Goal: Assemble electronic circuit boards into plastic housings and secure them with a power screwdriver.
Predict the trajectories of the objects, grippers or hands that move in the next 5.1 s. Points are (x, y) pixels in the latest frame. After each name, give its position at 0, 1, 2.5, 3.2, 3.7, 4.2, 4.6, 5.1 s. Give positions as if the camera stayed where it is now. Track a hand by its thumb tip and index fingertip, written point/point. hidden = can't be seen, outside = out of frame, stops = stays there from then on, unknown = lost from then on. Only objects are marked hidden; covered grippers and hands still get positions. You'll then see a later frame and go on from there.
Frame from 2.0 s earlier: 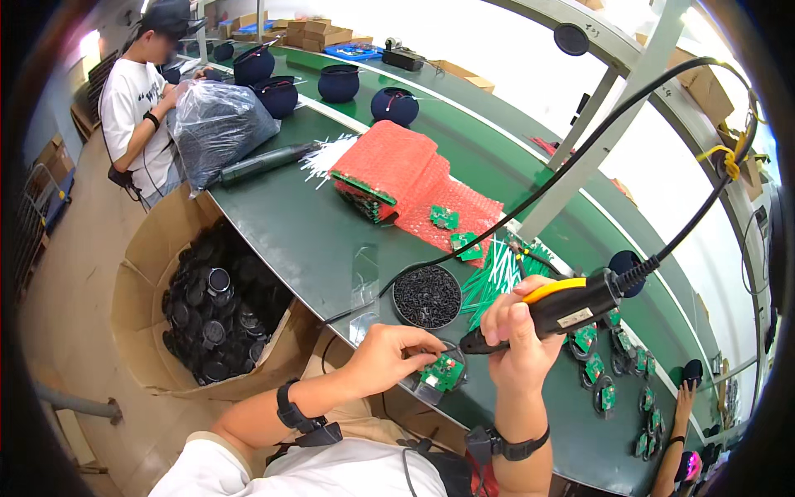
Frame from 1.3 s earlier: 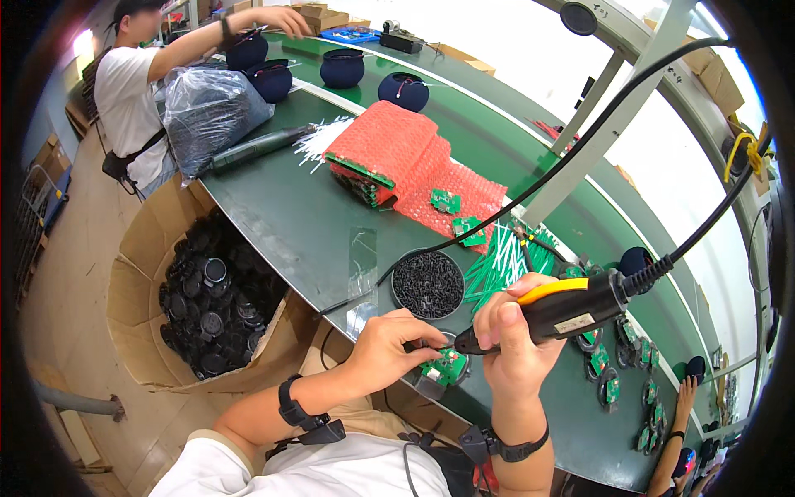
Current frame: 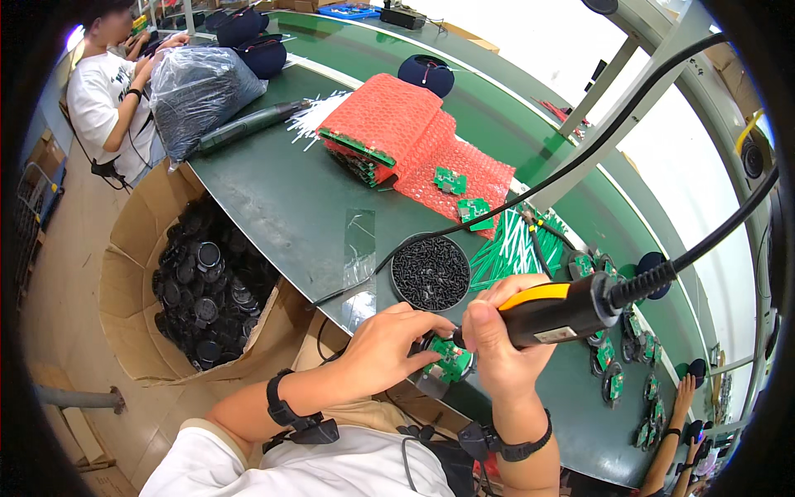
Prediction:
black and yellow power screwdriver: (547, 313) (587, 215) stops
round black housing with fitted circuit board: (450, 359) (476, 390) (675, 301) stops
yellow and black cutting pliers: (535, 226) (535, 226) (542, 227) (645, 193) (564, 156) (545, 142) (547, 143) (598, 176)
white cable tie tail: (460, 66) (460, 66) (460, 66) (460, 66) (536, 96) (558, 108) (562, 114) (556, 72)
left hand: (436, 358)/(448, 328) (453, 418)/(493, 365) (445, 360)/(448, 354) (491, 85)/(492, 82) (515, 120)/(516, 115) (531, 123)/(529, 122) (536, 128)/(533, 127) (532, 98)/(527, 99)
right hand: (464, 304)/(493, 294) (494, 365)/(489, 347) (536, 246)/(545, 245) (641, 200)/(633, 205) (551, 174)/(552, 166) (530, 158)/(537, 149) (529, 154)/(536, 153) (580, 181)/(586, 182)

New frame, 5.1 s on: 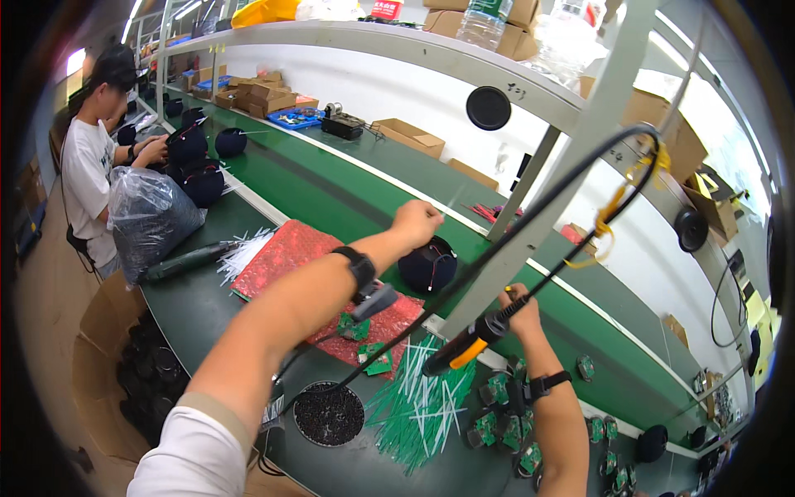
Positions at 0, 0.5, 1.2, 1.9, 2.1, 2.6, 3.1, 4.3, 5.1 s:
yellow and black cutting pliers: (511, 292) (463, 447) (443, 462) (464, 465) (463, 465) (465, 465) (464, 467) hidden hidden
white cable tie tail: (450, 203) (296, 365) (418, 430) hidden hidden hidden hidden hidden hidden
left hand: (441, 221)/(437, 221) (292, 407)/(297, 398) (401, 424)/(409, 419) (336, 472)/(345, 465) (333, 474)/(340, 469) (331, 475)/(338, 472) (249, 345)/(249, 339) (172, 411)/(172, 405) (227, 369)/(207, 351)
right hand: (501, 292)/(509, 290) (454, 454)/(463, 438) (440, 473)/(452, 453) (461, 476)/(476, 456) (464, 475)/(476, 456) (464, 473)/(474, 457) (466, 473)/(475, 461) outside outside

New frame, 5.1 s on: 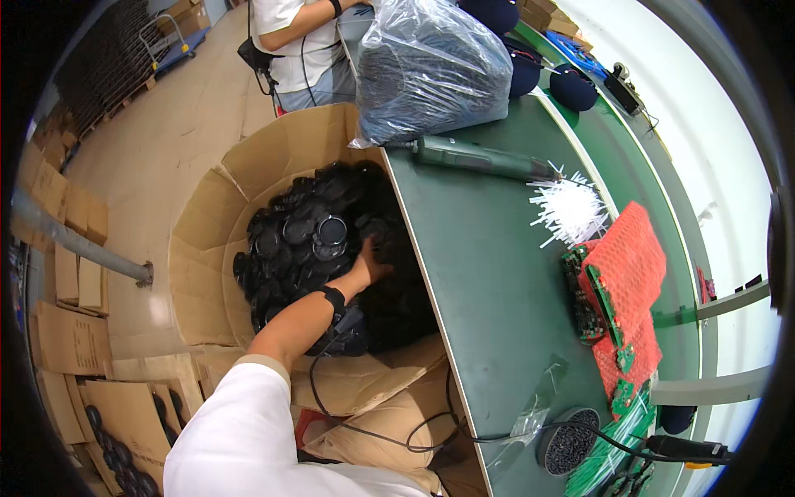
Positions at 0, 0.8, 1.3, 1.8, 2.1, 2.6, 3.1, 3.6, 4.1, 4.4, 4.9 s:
round black plastic housing: hidden (316, 220) (486, 218) (520, 341) (521, 464) (521, 481) (521, 488) (525, 496) outside outside outside
round black plastic housing: hidden (342, 224) (503, 230) (523, 235) stops
green circuit board: (622, 398) (622, 398) (622, 398) (622, 398) (620, 389) outside outside outside outside stops
left hand: (393, 267)/(376, 236) (315, 228)/(316, 188) (483, 217)/(497, 179) (512, 342)/(551, 293) (509, 472)/(547, 435) (510, 483)/(539, 451) outside/(529, 482) outside/(539, 492) outside outside outside/(526, 489)
right hand: outside outside outside (613, 402)/(626, 386) (601, 397)/(617, 373) outside outside/(568, 477) outside/(576, 483) outside/(567, 492) (580, 496)/(567, 489) (586, 493)/(584, 481)

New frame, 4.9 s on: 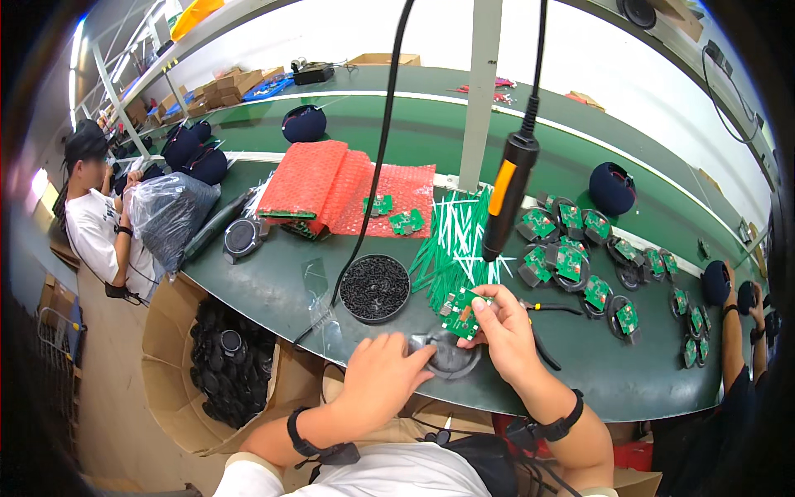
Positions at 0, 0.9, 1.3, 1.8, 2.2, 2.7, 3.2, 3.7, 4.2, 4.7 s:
round black plastic housing: (451, 353) (426, 354) (425, 353) (426, 356) (425, 348) (428, 356) (431, 359) (430, 360) (417, 353) (417, 355)
green circuit board: (462, 313) (437, 333) (434, 351) (425, 353) hidden hidden hidden hidden (415, 357) (416, 360)
left hand: (426, 380)/(429, 351) (420, 399)/(416, 374) (417, 398)/(410, 377) (412, 384)/(416, 355) (424, 361)/(415, 337) (419, 366)/(415, 342) (417, 366)/(417, 344) (415, 367)/(418, 344) (412, 399)/(410, 366) (418, 409)/(411, 370)
right hand: (474, 301)/(469, 297) (456, 335)/(446, 317) (449, 350)/(451, 338) (433, 364)/(438, 338) (438, 359)/(430, 333) (442, 361)/(429, 339) (443, 362)/(431, 342) (445, 363)/(429, 343) (436, 377)/(428, 352) (433, 367)/(426, 345)

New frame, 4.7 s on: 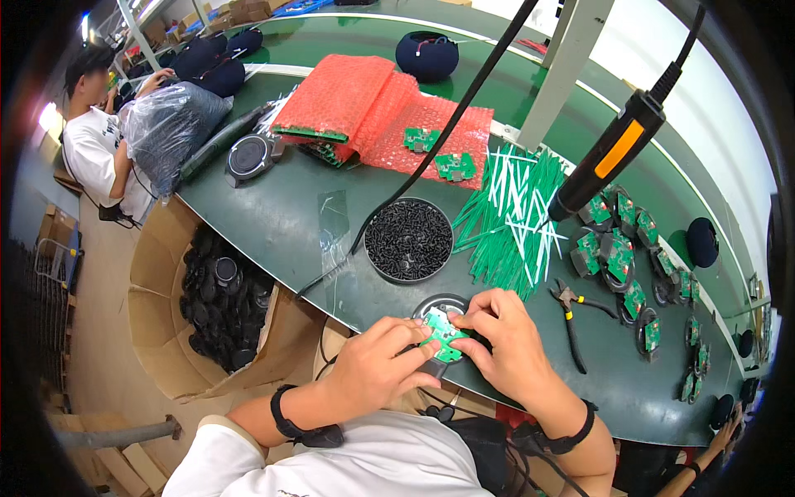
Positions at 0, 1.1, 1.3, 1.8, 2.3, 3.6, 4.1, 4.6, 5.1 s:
black and yellow power screwdriver: (607, 155) (548, 144) (574, 204) (567, 229) (569, 226) (569, 240) (573, 243) (562, 247) (557, 249)
left hand: (431, 388)/(434, 345) (416, 250)/(415, 242) (417, 240)/(412, 235) (414, 243)/(414, 234) (414, 239)/(413, 232) (430, 303)/(431, 294) (439, 304)/(440, 295) (441, 313)/(441, 301) (441, 316)/(441, 300)
right hand: (458, 343)/(456, 318) (523, 183)/(536, 147) (522, 213)/(529, 177) (494, 251)/(515, 209) (527, 242)/(523, 194) (507, 229)/(524, 209) (505, 235)/(526, 213) (483, 244)/(507, 217) (472, 246)/(497, 218)

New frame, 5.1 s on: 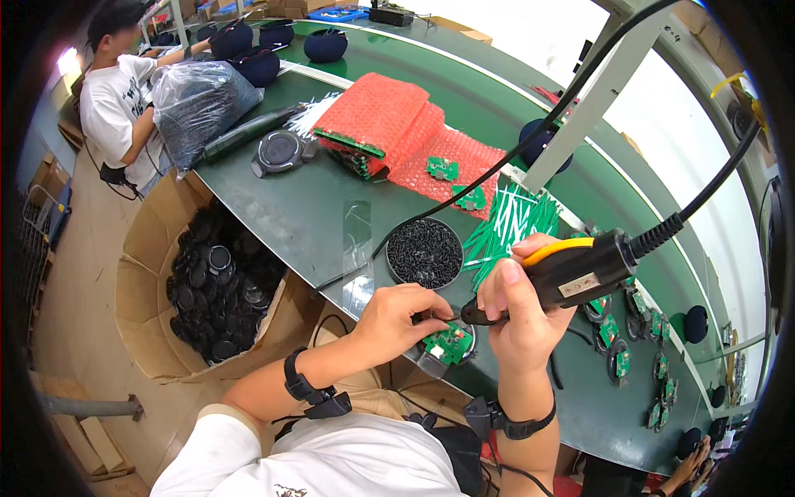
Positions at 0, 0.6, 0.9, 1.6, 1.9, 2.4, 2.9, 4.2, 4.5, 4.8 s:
black and yellow power screwdriver: (556, 275) (549, 273) (549, 273) (535, 278) (522, 282) (567, 245) (585, 172) stops
yellow and black cutting pliers: (565, 331) (565, 331) (565, 331) (565, 331) (565, 331) (565, 331) (565, 331) (581, 330) (599, 333) (669, 263)
round black plastic housing: (447, 340) (448, 340) (448, 341) (447, 341) (449, 341) (459, 340) (591, 366) (680, 430) stops
green circuit board: (448, 342) (450, 340) (449, 340) (450, 341) (450, 341) (466, 338) (592, 364) (682, 428) stops
left hand: (444, 326)/(447, 312) (442, 335)/(449, 314) (443, 336)/(450, 314) (445, 344)/(450, 313) (445, 345)/(450, 313) (422, 354)/(446, 332) (483, 369)/(503, 356) (460, 351)/(468, 346) stops
right hand: (499, 263)/(519, 244) (491, 259)/(509, 241) (489, 260)/(507, 242) (457, 272)/(483, 264) (448, 276)/(471, 260) (539, 279)/(573, 251) (599, 376)/(607, 357) (536, 365)/(557, 355) (565, 352)/(572, 345) (651, 270)/(653, 258)

